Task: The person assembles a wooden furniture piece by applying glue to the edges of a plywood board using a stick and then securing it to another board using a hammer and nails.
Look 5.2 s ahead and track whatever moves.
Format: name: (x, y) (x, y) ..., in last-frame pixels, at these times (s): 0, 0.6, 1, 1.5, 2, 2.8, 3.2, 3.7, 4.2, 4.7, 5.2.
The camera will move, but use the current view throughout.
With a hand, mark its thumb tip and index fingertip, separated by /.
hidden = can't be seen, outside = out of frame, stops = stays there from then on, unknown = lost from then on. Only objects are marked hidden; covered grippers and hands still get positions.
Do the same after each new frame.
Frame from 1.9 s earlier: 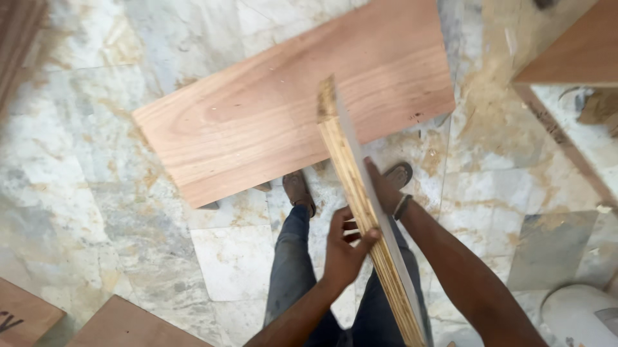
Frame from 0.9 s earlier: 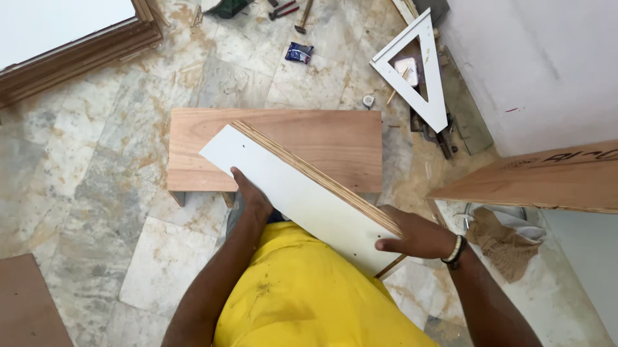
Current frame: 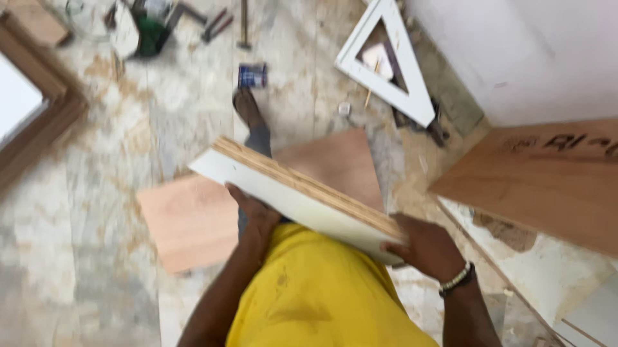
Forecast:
white laminated plywood board: (301, 200) (196, 11) outside outside outside (320, 50) (254, 117) (257, 118) (273, 125) (270, 139) (270, 139)
left hand: (227, 188)/(252, 169) outside outside outside outside (374, 12)/(369, 28) (309, 62)/(320, 63) (306, 70)/(316, 82) (311, 72)/(316, 84) (278, 46)/(273, 65) outside/(296, 14)
right hand: (386, 246)/(393, 217) (293, 10)/outside outside outside outside (299, 62)/(310, 74) (239, 101)/(244, 115) (245, 121)/(251, 130) (254, 119)/(255, 137) outside outside

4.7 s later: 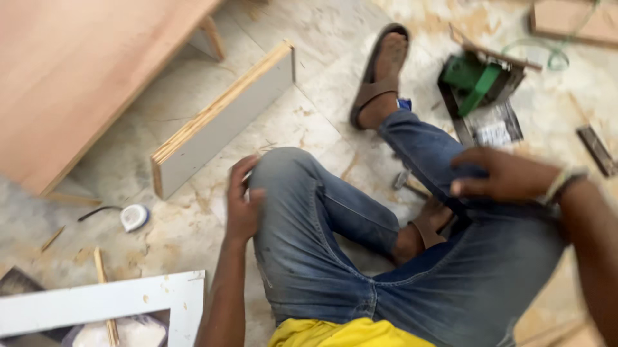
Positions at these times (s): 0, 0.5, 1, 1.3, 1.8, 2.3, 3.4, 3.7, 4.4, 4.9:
wooden glue stick: (106, 299) (106, 299) (106, 299) (106, 299) (106, 299) (106, 299) (156, 281) (149, 271) (138, 308) (161, 309)
left hand: (262, 192)/(254, 163) (291, 262)/(245, 259) (306, 276)/(287, 283) (247, 253)/(262, 264) (162, 316)/(158, 324) (117, 246)/(84, 259) (129, 305)/(96, 323) (146, 303)/(156, 297) (174, 331)/(168, 334) outside
right hand: (452, 189)/(453, 160) (430, 213)/(437, 188) (431, 217)/(440, 196) (447, 189)/(440, 170) (380, 166)/(371, 147) (350, 192)/(340, 178) (128, 266)/(131, 273) (121, 265)/(126, 270) (114, 309)/(111, 310) (140, 302)/(136, 307)

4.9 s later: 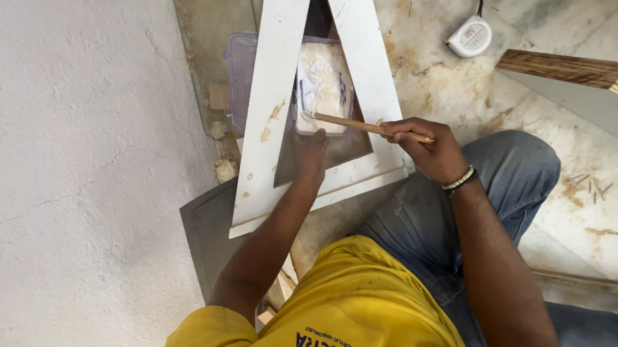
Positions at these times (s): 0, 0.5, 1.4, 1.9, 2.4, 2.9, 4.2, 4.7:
wooden glue stick: (369, 127) (366, 127) (539, 175) outside outside outside outside outside
left hand: (324, 130)/(303, 120) (324, 133)/(304, 119) (583, 238)/(597, 186) outside outside outside (557, 104)/(584, 43) (609, 202)/outside
right hand: (397, 135)/(388, 129) (401, 130)/(391, 130) (574, 251)/(563, 229) outside outside outside outside outside

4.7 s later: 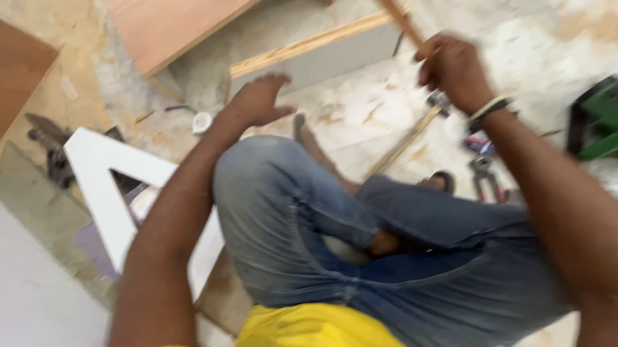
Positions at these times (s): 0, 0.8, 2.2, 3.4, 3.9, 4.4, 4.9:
wooden glue stick: (408, 27) (352, 81) (294, 58) (366, 52) (389, 42) (415, 37) (406, 38)
left hand: (289, 112)/(284, 81) (234, 61)/(234, 65) (246, 30)/(245, 40) (293, 71)/(289, 52) stops
right hand: (435, 53)/(419, 58) (376, 87)/(368, 94) (318, 73)/(309, 59) (390, 64)/(384, 59) (408, 57)/(401, 56) (434, 53)/(426, 50) (421, 56)/(415, 52)

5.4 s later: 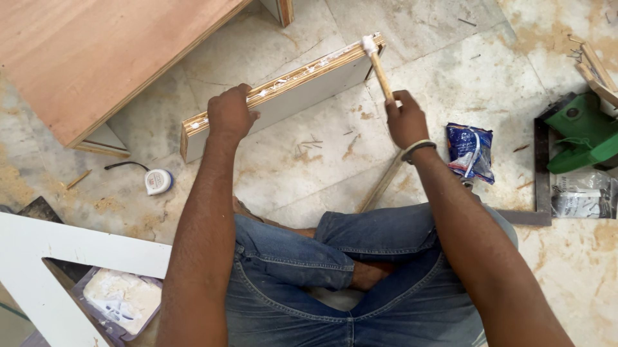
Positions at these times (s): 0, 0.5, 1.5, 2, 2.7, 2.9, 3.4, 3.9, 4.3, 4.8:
wooden glue stick: (382, 79) (410, 73) (361, 92) (374, 82) (317, 104) (298, 114) (242, 133) (210, 145) (260, 128) (335, 100)
left hand: (260, 115)/(249, 91) (260, 116)/(248, 92) (260, 115)/(248, 93) (258, 115)/(247, 92) (206, 134)/(181, 108) (199, 150)/(169, 119) (200, 151)/(185, 130) stops
right hand: (388, 96)/(389, 97) (413, 89)/(418, 88) (371, 113)/(378, 108) (379, 105)/(387, 103) (326, 126)/(334, 122) (309, 133)/(316, 129) (258, 152)/(265, 146) (228, 162)/(235, 155) (277, 145)/(282, 140) (344, 120)/(352, 117)

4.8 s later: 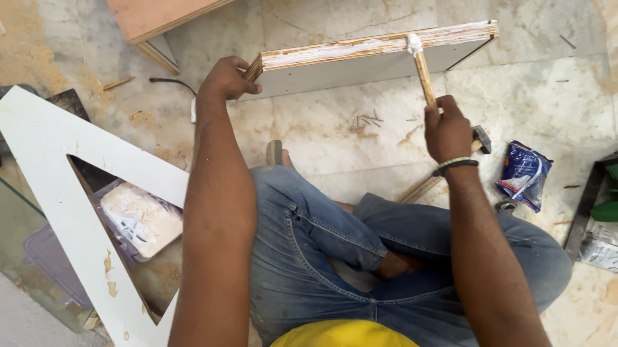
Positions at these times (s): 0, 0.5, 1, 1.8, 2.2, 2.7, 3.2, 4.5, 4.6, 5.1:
white laminated plywood board: (372, 60) (365, 60) (369, 59) (373, 59) (373, 58) (354, 62) (306, 78) stops
wooden glue stick: (426, 82) (370, 63) (375, 89) (417, 94) (362, 94) (353, 90) (184, 171) (173, 221) (176, 220) (328, 63)
left hand: (260, 92)/(244, 66) (258, 94)/(249, 75) (259, 95)/(246, 71) (261, 94)/(248, 72) (261, 94)/(249, 72) (268, 57)/(248, 49) (169, 163)/(179, 150) (158, 219)/(165, 207) (158, 218)/(169, 206) (332, 93)/(352, 80)
right hand: (429, 105)/(436, 105) (377, 78)/(382, 78) (386, 96)/(370, 109) (423, 104)/(405, 106) (374, 109)/(355, 113) (364, 117)/(350, 113) (256, 199)/(234, 165) (326, 151)/(321, 145) (327, 150)/(322, 143) (349, 145)/(325, 136)

